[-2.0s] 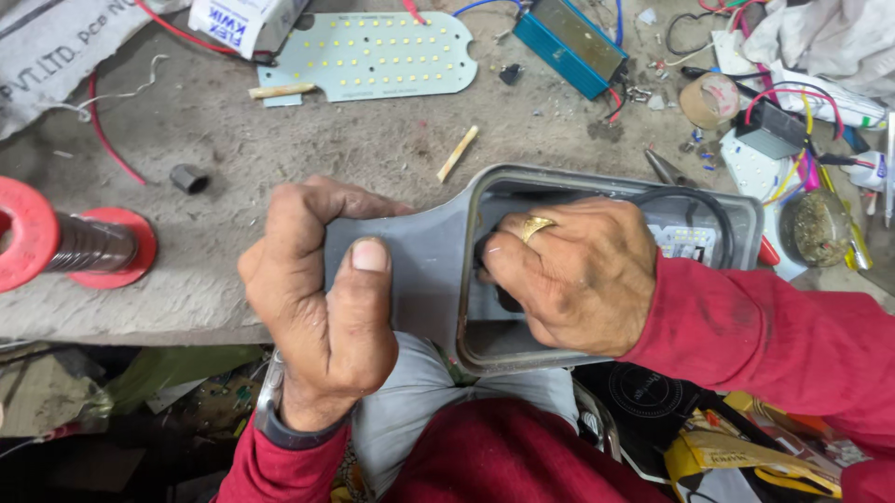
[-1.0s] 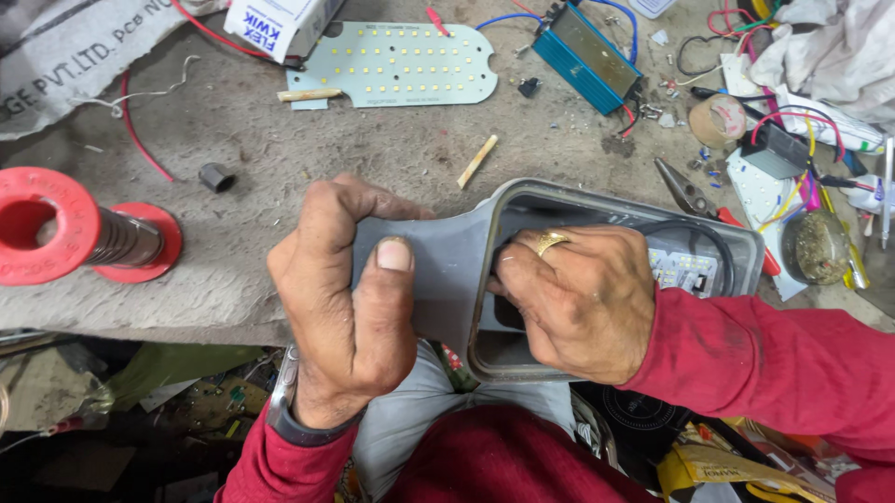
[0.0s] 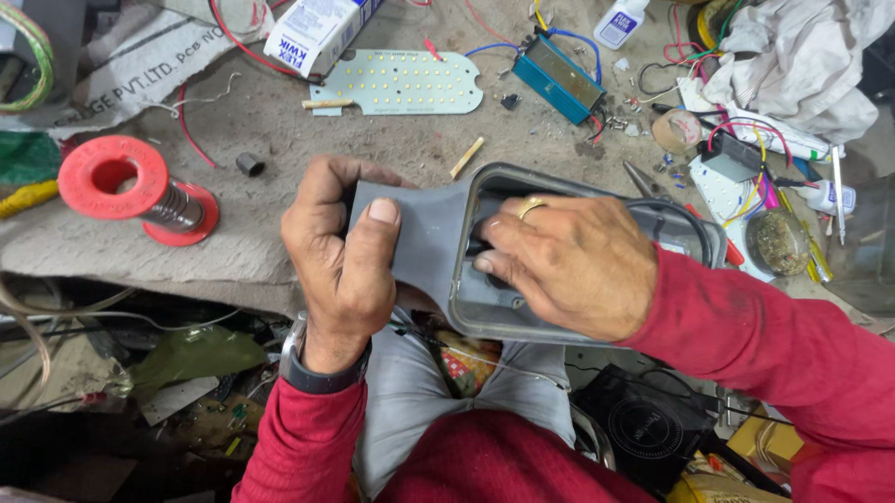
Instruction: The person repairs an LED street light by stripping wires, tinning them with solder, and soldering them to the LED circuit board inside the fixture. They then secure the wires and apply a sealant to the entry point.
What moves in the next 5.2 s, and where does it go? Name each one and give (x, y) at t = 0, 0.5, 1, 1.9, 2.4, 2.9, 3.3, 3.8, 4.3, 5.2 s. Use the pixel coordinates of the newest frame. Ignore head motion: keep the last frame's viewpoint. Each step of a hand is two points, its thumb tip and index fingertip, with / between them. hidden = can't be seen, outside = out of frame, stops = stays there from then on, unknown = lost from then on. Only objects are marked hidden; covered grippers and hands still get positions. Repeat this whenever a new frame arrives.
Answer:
black power cable: (688, 218) (688, 218) (688, 218) (648, 337) (683, 204) stops
left hand: (383, 206)/(388, 189) (360, 207)/(363, 188) (347, 194)/(351, 183) (357, 198)/(366, 184) (363, 193)/(345, 192) (419, 256)/(389, 201) (415, 250)/(392, 209) (413, 241)/(394, 215) (410, 235)/(400, 217) (411, 243)/(399, 217)
right hand: (487, 269)/(503, 249) (474, 262)/(497, 253) (464, 262)/(492, 241) (574, 217)/(575, 199) (456, 258)/(481, 235) (460, 260)/(495, 251) (460, 263)/(464, 234) (455, 259)/(458, 232) (451, 244)/(472, 237) (463, 274)/(479, 229)

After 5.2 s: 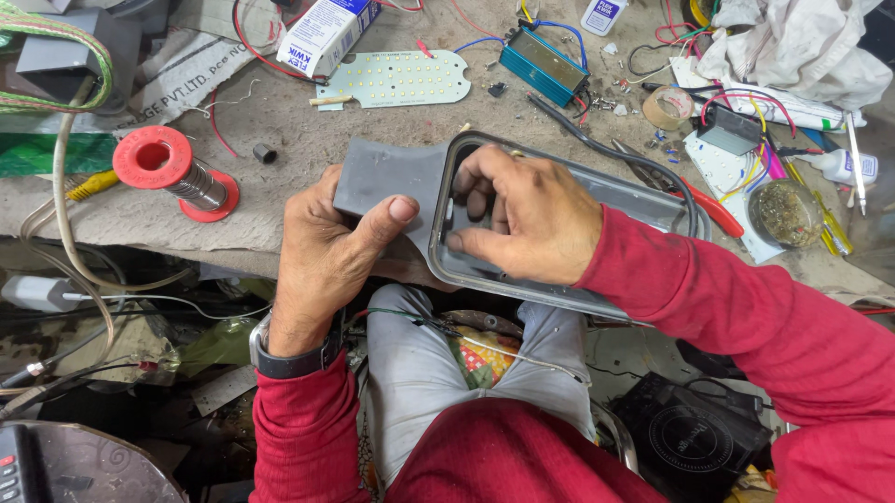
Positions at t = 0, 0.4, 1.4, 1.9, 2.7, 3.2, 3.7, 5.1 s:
grey LED street light housing: (520, 221) (516, 220) (512, 225) (527, 226) (525, 223) (541, 246) stops
white threaded cable gland body: hidden hidden hidden hidden hidden (308, 310) hidden (554, 383)
left hand: (407, 205)/(400, 189) (405, 205)/(398, 186) (400, 210)/(390, 193) (411, 263)/(419, 199) (348, 227)/(353, 194) (335, 318)/(271, 290) (500, 420)/(488, 395) (537, 404)/(526, 391)
right hand: (457, 241)/(472, 200) (457, 233)/(468, 196) (469, 222)/(451, 216) (455, 218)/(482, 204) (454, 210)/(472, 201) (459, 202)/(474, 192) (524, 386)/(525, 377) (559, 348)/(559, 396)

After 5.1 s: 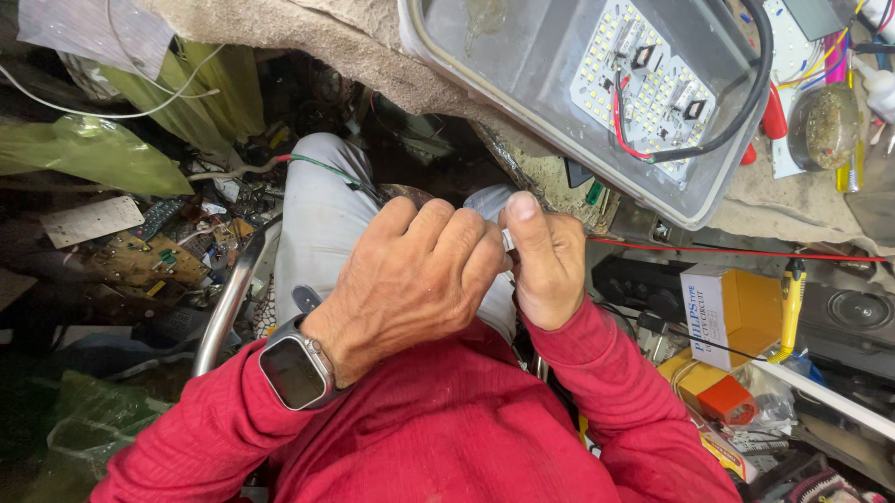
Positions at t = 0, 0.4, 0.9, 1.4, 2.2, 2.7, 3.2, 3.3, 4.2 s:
black power cable: (765, 49) (765, 49) (765, 49) (765, 49) (765, 49) (765, 49) (765, 49) outside outside
white threaded cable gland body: (508, 240) (494, 259) (477, 245) (470, 249) (557, 221) (597, 213) (518, 16) (472, 17) outside
left hand: (483, 260)/(474, 243) (489, 264)/(472, 264) (475, 264)/(471, 229) (460, 270)/(460, 231) outside (533, 168)/(679, 5) (501, 70)/outside (460, 61)/outside outside
right hand: (523, 201)/(507, 259) (516, 211)/(501, 256) (505, 202)/(489, 239) (499, 215)/(486, 240) (533, 248)/(571, 206) (602, 242)/(582, 196) outside outside outside

